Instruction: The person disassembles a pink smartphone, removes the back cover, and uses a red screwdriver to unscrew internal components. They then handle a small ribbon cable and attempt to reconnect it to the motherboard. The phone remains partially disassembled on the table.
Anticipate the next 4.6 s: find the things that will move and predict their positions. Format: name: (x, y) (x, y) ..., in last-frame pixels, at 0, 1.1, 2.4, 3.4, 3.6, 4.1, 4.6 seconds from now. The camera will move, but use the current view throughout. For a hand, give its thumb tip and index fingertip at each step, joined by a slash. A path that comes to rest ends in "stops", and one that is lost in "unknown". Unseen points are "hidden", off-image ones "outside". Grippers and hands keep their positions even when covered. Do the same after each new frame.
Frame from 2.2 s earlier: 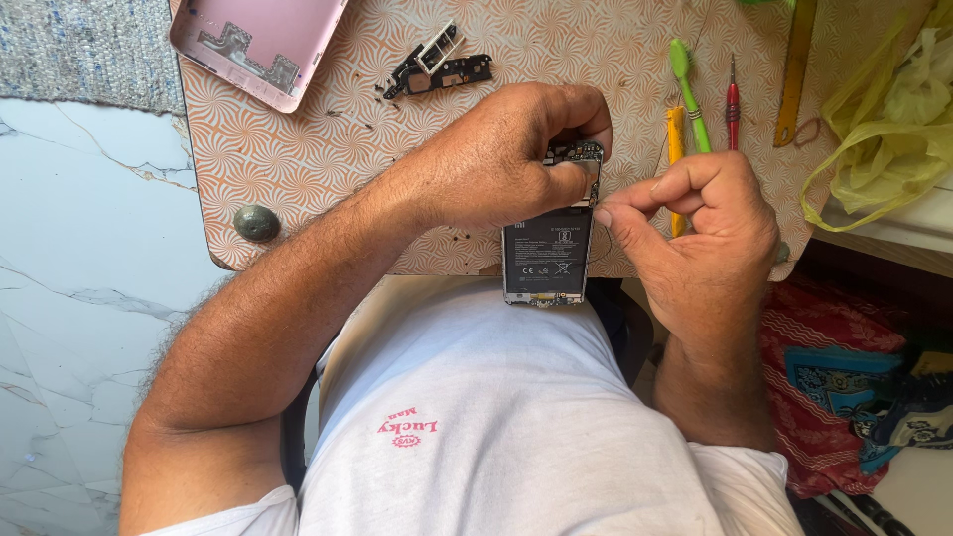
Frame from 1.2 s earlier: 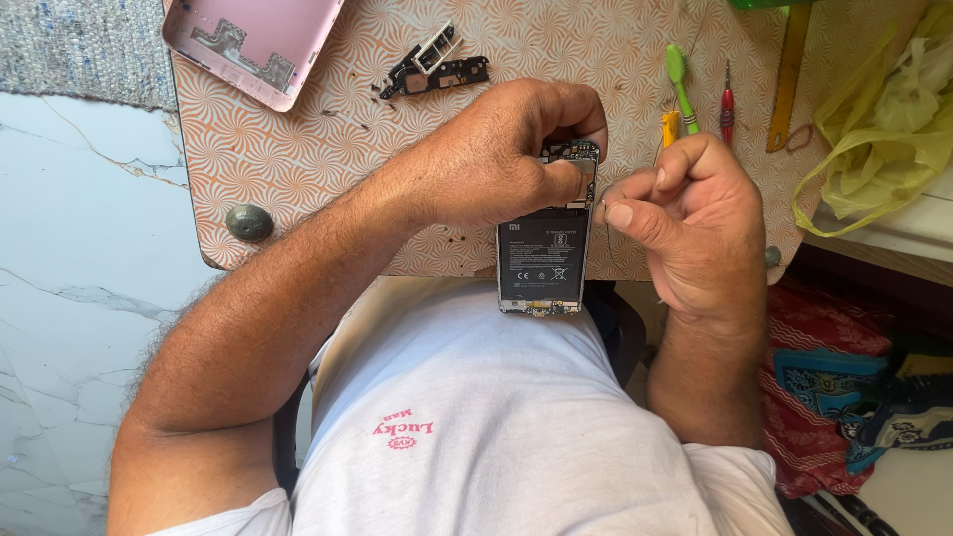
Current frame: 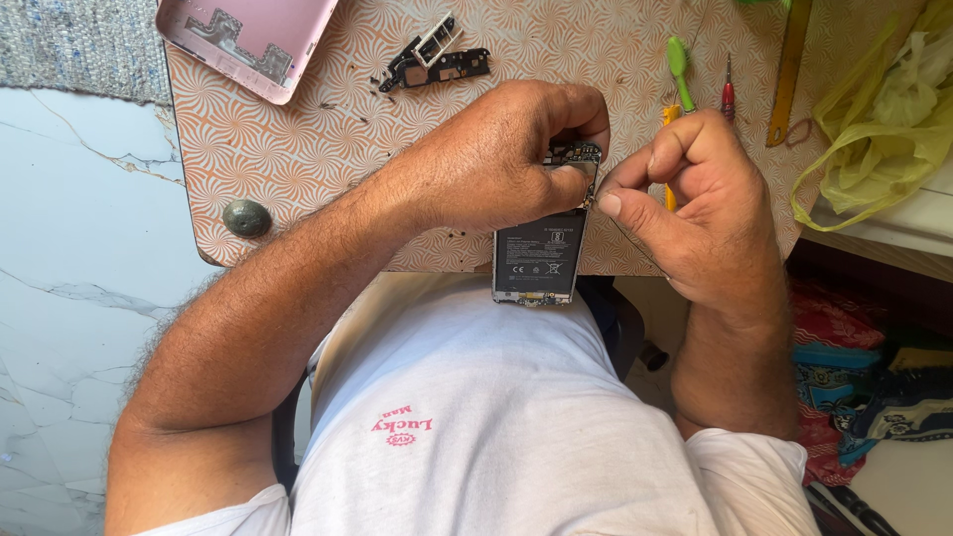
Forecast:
opened smartphone with exposed black battery: (543, 226) (537, 252) stops
thin black antenna cable: (633, 243) (629, 263) (628, 255) (625, 256) (625, 256) hidden hidden
left hand: (581, 188)/(588, 156) (577, 221)/(605, 182) (572, 212)/(584, 189) (583, 225)/(584, 184) (586, 228)/(582, 184) stops
right hand: (609, 196)/(655, 176) (603, 232)/(642, 193) (601, 219)/(643, 184) (602, 221)/(642, 182) (601, 221)/(643, 182) (598, 237)/(639, 189) (596, 235)/(635, 192)

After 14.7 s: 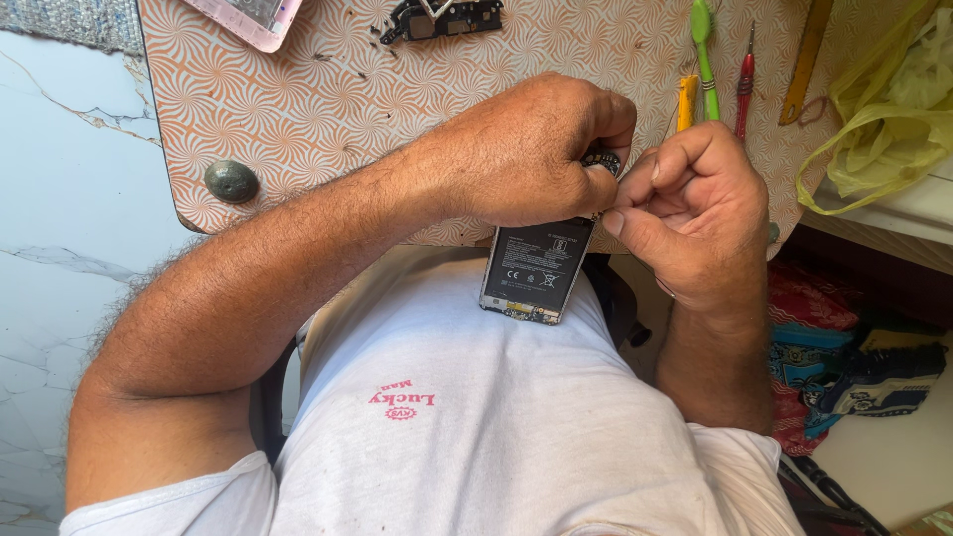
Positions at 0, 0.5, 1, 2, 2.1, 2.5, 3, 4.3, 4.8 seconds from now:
left hand: (597, 196)/(599, 166) (602, 214)/(602, 165) (599, 222)/(600, 167) (602, 212)/(599, 162) (600, 204)/(602, 162) (597, 203)/(600, 159) (596, 208)/(597, 160) (601, 220)/(593, 169) (601, 219)/(590, 166)
right hand: (615, 210)/(658, 178) (613, 208)/(657, 176) (613, 207)/(655, 179) (612, 206)/(654, 172) (611, 207)/(654, 171) (606, 205)/(650, 176) (594, 213)/(642, 187) (606, 209)/(639, 179) (605, 209)/(639, 183)

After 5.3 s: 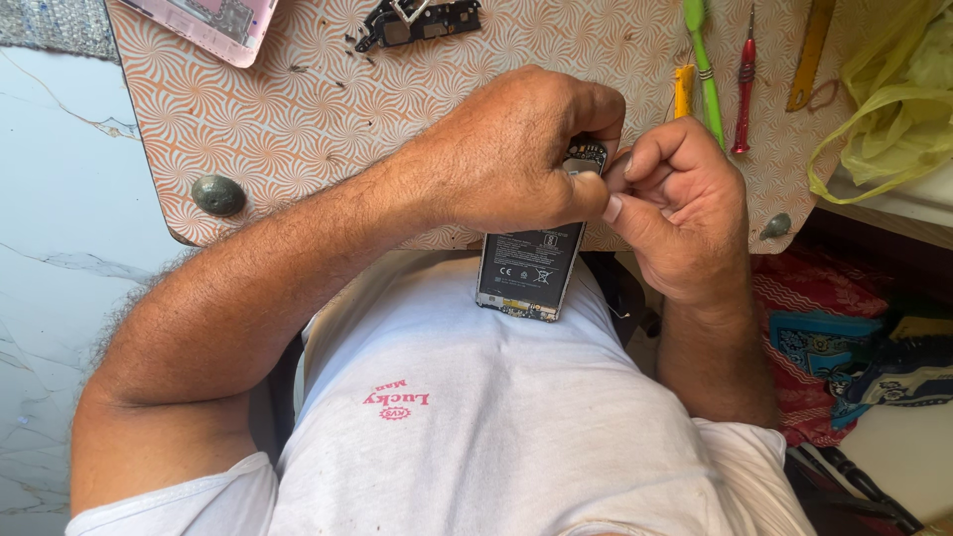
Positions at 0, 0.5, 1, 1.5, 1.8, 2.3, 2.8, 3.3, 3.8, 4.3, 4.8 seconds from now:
opened smartphone with exposed black battery: (538, 234) (537, 236) (538, 235) (536, 236) (535, 238) (535, 237) (536, 234) (535, 227) (534, 217) (529, 200) (531, 177)
thin black antenna cable: (607, 290) (611, 288) (607, 290) (604, 291) (603, 293) (602, 287) (603, 279) (593, 269) (569, 286) (573, 235) (583, 211)
left hand: (597, 203)/(597, 155) (594, 210)/(589, 158) (596, 211)/(596, 157) (594, 213)/(594, 164) (592, 215)/(591, 166) (586, 209)/(586, 165) (589, 201)/(591, 162) (582, 196)/(577, 154) (575, 175)/(576, 143) (565, 149)/(543, 134) (563, 111)/(533, 132)
right hand: (606, 202)/(636, 168) (601, 206)/(632, 174) (603, 205)/(629, 174) (608, 208)/(629, 172) (607, 209)/(625, 173) (593, 212)/(619, 171) (590, 209)/(617, 173) (578, 233)/(607, 194) (573, 250)/(595, 209) (570, 254)/(591, 213) (589, 245)/(594, 205)

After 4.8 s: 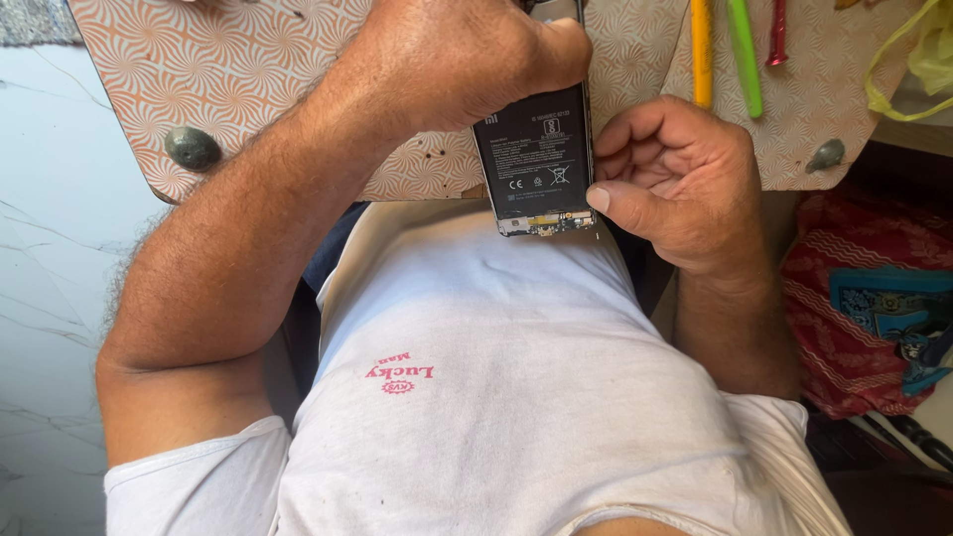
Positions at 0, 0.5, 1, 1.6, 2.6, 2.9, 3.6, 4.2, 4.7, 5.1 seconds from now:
opened smartphone with exposed black battery: (530, 118) (536, 82) (544, 167) (560, 174) (558, 144) (547, 150) (541, 204) (563, 161) (572, 147) (574, 159)
thin black antenna cable: (590, 152) (611, 95) (581, 115) (576, 104) hidden hidden (574, 133) (543, 119) (512, 105) (486, 93)
left hand: (560, 37)/(528, 65) outside (510, 90)/(504, 72) (562, 144)/(565, 127) (570, 123)/(564, 99) (574, 134)/(577, 96) (572, 169)/(566, 141) (572, 137)/(567, 108) (578, 136)/(562, 98) (569, 124)/(576, 107)
right hand: (599, 189)/(603, 144) (640, 149)/(631, 115) (652, 144)/(626, 122) (629, 103)/(604, 81) (598, 142)/(591, 88) (591, 144)/(585, 88) (601, 154)/(598, 64) (622, 140)/(621, 49) (636, 116)/(637, 45) (634, 129)/(645, 33)

